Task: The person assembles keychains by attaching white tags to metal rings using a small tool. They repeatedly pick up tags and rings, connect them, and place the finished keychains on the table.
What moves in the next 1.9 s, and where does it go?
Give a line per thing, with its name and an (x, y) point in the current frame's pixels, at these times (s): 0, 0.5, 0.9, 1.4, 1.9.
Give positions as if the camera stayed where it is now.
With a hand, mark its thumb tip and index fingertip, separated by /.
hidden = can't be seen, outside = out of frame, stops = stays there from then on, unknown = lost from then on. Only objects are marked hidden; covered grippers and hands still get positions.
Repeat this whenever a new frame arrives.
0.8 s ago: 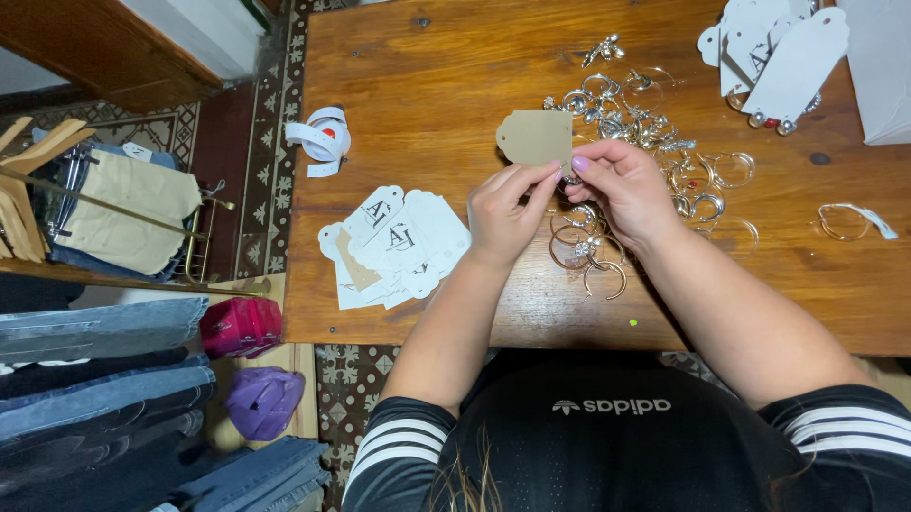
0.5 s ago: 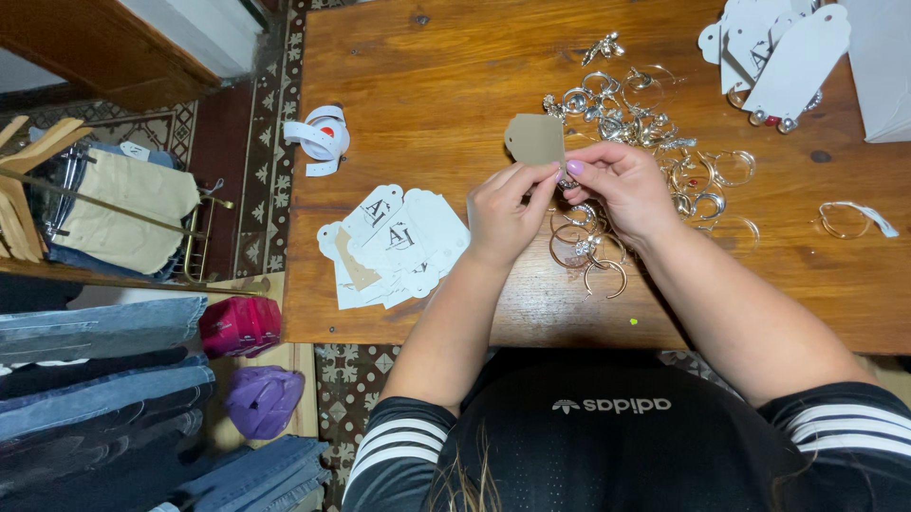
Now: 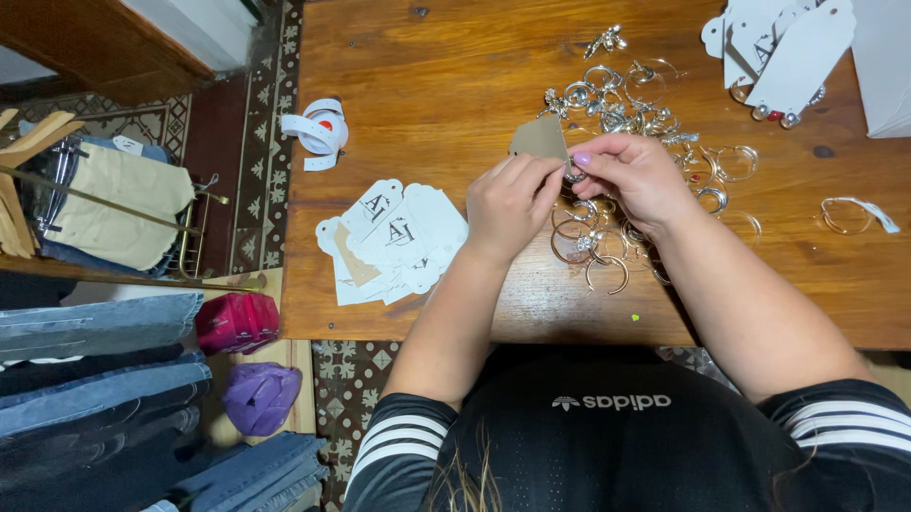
white tag with brown cardboard back: (539, 141) (546, 127) (550, 116) (568, 113) (510, 101)
small silver metal ring: (574, 171) (574, 169) (569, 159) (563, 146) (557, 134)
left hand: (557, 171)/(561, 170) (557, 173)/(560, 157) (539, 152)/(541, 157) (561, 163)/(568, 157) (524, 142)/(525, 132)
right hand: (579, 159)/(571, 156) (578, 155)/(576, 146) (564, 173)/(557, 166) (610, 144)/(603, 111) (704, 66)/(692, 64)

